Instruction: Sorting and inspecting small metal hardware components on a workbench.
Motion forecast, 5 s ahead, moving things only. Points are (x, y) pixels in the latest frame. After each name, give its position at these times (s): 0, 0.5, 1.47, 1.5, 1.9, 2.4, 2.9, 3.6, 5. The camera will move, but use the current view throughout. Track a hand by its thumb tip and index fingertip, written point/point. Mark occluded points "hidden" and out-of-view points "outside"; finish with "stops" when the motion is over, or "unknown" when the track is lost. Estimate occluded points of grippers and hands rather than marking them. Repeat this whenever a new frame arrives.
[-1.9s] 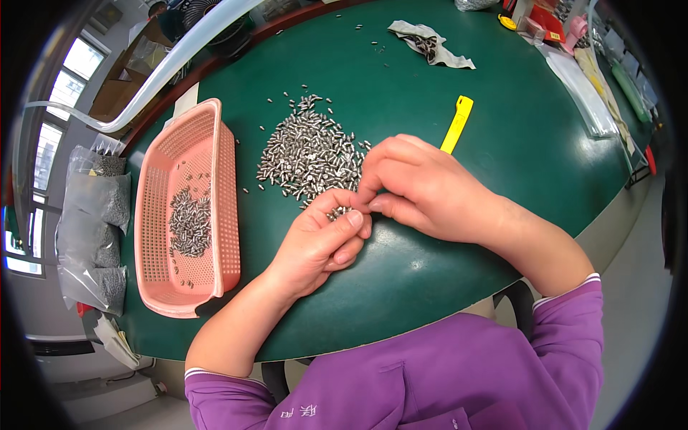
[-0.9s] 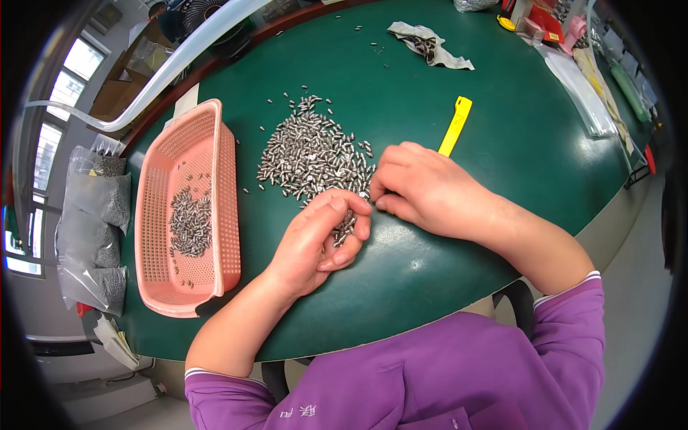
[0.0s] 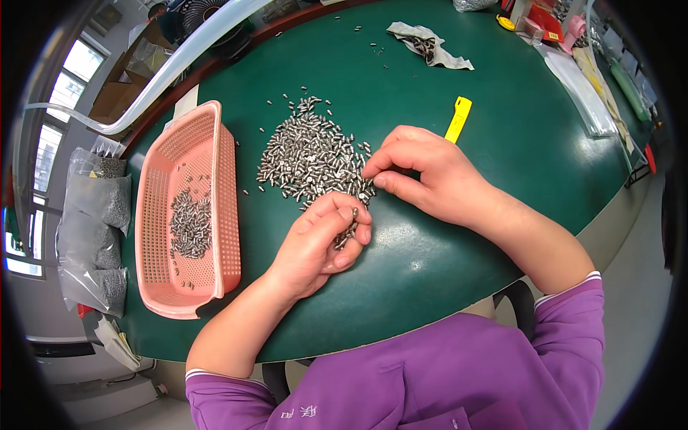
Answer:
handful of small metal pins: (345, 233) (343, 231) (342, 229) (342, 229) (338, 216) (342, 230) stops
small metal pin: hidden hidden hidden hidden hidden hidden (364, 197) (351, 209) hidden
left hand: (349, 208)/(362, 215) (340, 202)/(361, 215) (339, 201)/(360, 212) (339, 200)/(360, 211) (356, 215)/(360, 204) (344, 202)/(359, 209) (337, 198)/(358, 209) (342, 200)/(361, 207) (347, 205)/(360, 209)
right hand: (382, 181)/(375, 174) (388, 191)/(382, 182) (385, 197)/(382, 188) (385, 195)/(382, 186) (372, 209)/(364, 201) (379, 198)/(373, 190) (376, 200)/(377, 187) (381, 179)/(373, 170) (377, 187)/(366, 176)

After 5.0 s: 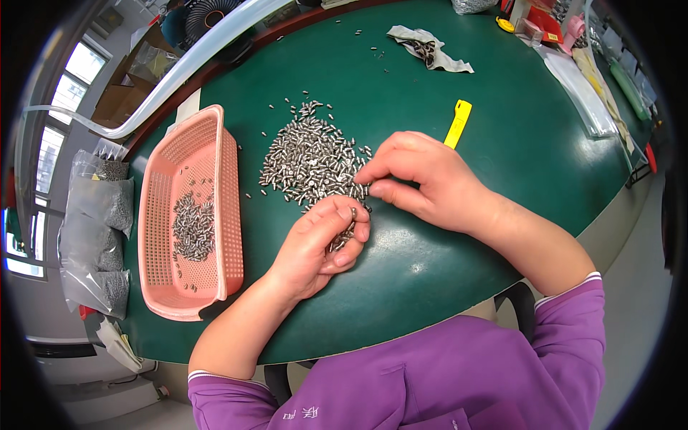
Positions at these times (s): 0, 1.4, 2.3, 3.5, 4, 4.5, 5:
handful of small metal pins: (342, 236) (336, 216) (339, 237) (340, 232) (340, 215) (340, 237) (338, 233)
left hand: (349, 208)/(361, 212) (354, 210)/(360, 205) (342, 206)/(353, 216) (334, 202)/(355, 216) (354, 214)/(361, 206) (344, 205)/(355, 212) (336, 203)/(355, 213)
right hand: (378, 190)/(368, 179) (372, 204)/(363, 192) (388, 191)/(385, 181) (385, 189)/(376, 179) (371, 207)/(369, 198) (381, 195)/(375, 186) (383, 197)/(381, 188)

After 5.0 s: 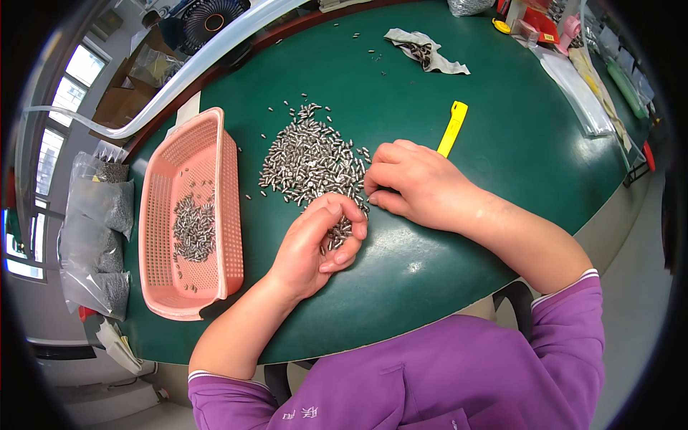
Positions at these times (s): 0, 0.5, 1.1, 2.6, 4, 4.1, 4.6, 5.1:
handful of small metal pins: (337, 233) (339, 217) (338, 236) (339, 234) (336, 233) (337, 235) (334, 217) (337, 230)
left hand: (334, 203)/(353, 213) (354, 212)/(358, 204) (341, 205)/(359, 209) (340, 203)/(358, 209) (330, 197)/(353, 214) (334, 199)/(352, 214) (351, 212)/(358, 208) (331, 198)/(355, 211)
right hand: (380, 197)/(379, 189) (368, 210)/(368, 199) (383, 183)/(369, 178) (382, 207)/(377, 199) (383, 194)/(372, 184) (383, 194)/(377, 185) (368, 201)/(368, 192) (384, 185)/(368, 179)

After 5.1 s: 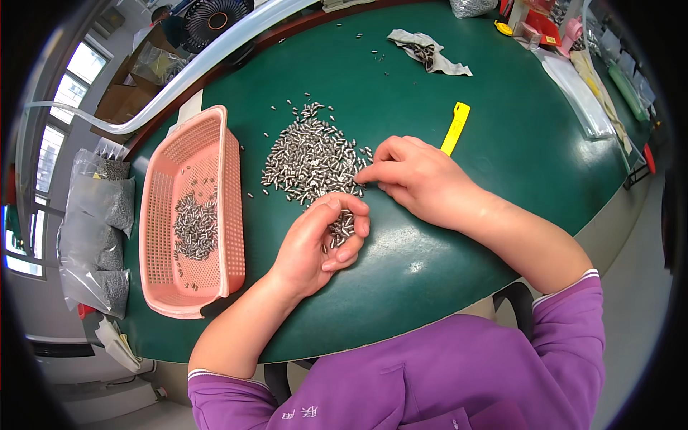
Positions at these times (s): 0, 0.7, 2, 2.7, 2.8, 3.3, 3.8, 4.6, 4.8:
handful of small metal pins: (340, 229) (340, 213) (338, 215) (338, 230) (339, 233) (337, 215) (340, 229) (337, 215) (337, 214)
left hand: (334, 197)/(358, 210) (355, 213)/(360, 203) (353, 208)/(360, 206) (336, 196)/(356, 210) (339, 199)/(356, 211) (356, 212)/(360, 204) (339, 199)/(360, 207) (355, 213)/(359, 202) (354, 212)/(358, 199)
right hand: (387, 184)/(371, 178) (370, 204)/(368, 196) (368, 209)/(362, 200) (388, 178)/(377, 166) (388, 180)/(382, 169) (366, 207)/(362, 201) (393, 165)/(374, 152) (366, 208)/(363, 199) (365, 212)/(361, 199)

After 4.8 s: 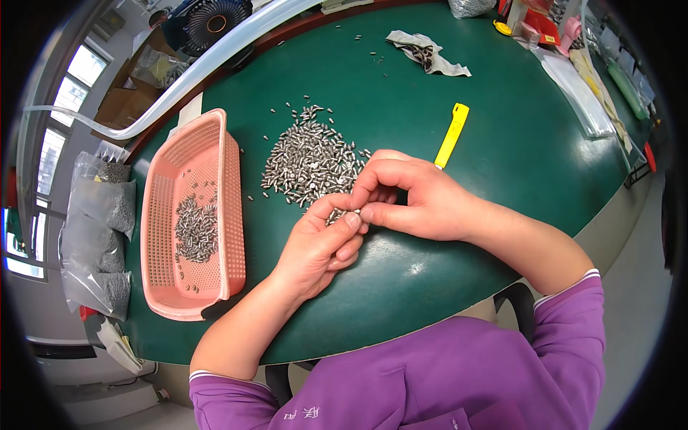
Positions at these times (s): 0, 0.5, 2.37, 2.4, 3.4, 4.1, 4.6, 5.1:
handful of small metal pins: (337, 217) (337, 231) (338, 234) (338, 234) (337, 232) (337, 235) (338, 237) (335, 216)
small metal pin: (358, 212) (344, 209) hidden hidden hidden hidden hidden hidden
small metal pin: hidden hidden hidden hidden hidden (377, 180) (376, 185) (359, 211)
left hand: (354, 215)/(357, 202) (331, 199)/(354, 210) stops
right hand: (364, 215)/(360, 202) (383, 181)/(369, 169) (381, 186)/(378, 177) (379, 188)/(376, 178) (381, 198)/(370, 193) (387, 182)/(383, 172) (387, 183)/(388, 174) (365, 211)/(364, 203)

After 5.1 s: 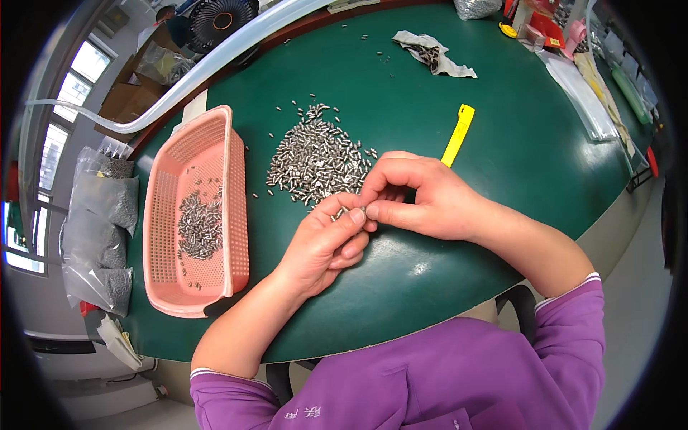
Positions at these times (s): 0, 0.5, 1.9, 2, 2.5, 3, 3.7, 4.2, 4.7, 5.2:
handful of small metal pins: (341, 215) (342, 230) (344, 234) (342, 232) (343, 229) (340, 216) (343, 230) (341, 215) (340, 228) (341, 235)
small metal pin: (364, 210) (351, 208) hidden hidden hidden hidden hidden hidden hidden hidden
small metal pin: hidden hidden hidden hidden hidden hidden hidden (364, 212) (347, 209) hidden
left hand: (357, 209)/(361, 203) (343, 202)/(358, 209) (350, 205)/(360, 208) (346, 203)/(359, 210) (340, 201)/(358, 207) (356, 209)/(363, 204) (341, 198)/(358, 211) (356, 211)/(361, 203) (336, 195)/(354, 209) (341, 200)/(353, 207)
right hand: (371, 210)/(369, 202) (400, 186)/(386, 180) (378, 194)/(371, 186) (382, 198)/(374, 191) (382, 204)/(380, 194) (371, 208)/(366, 201) (382, 206)/(378, 198) (372, 213)/(367, 203) (381, 209)/(377, 201) (381, 206)/(380, 197)

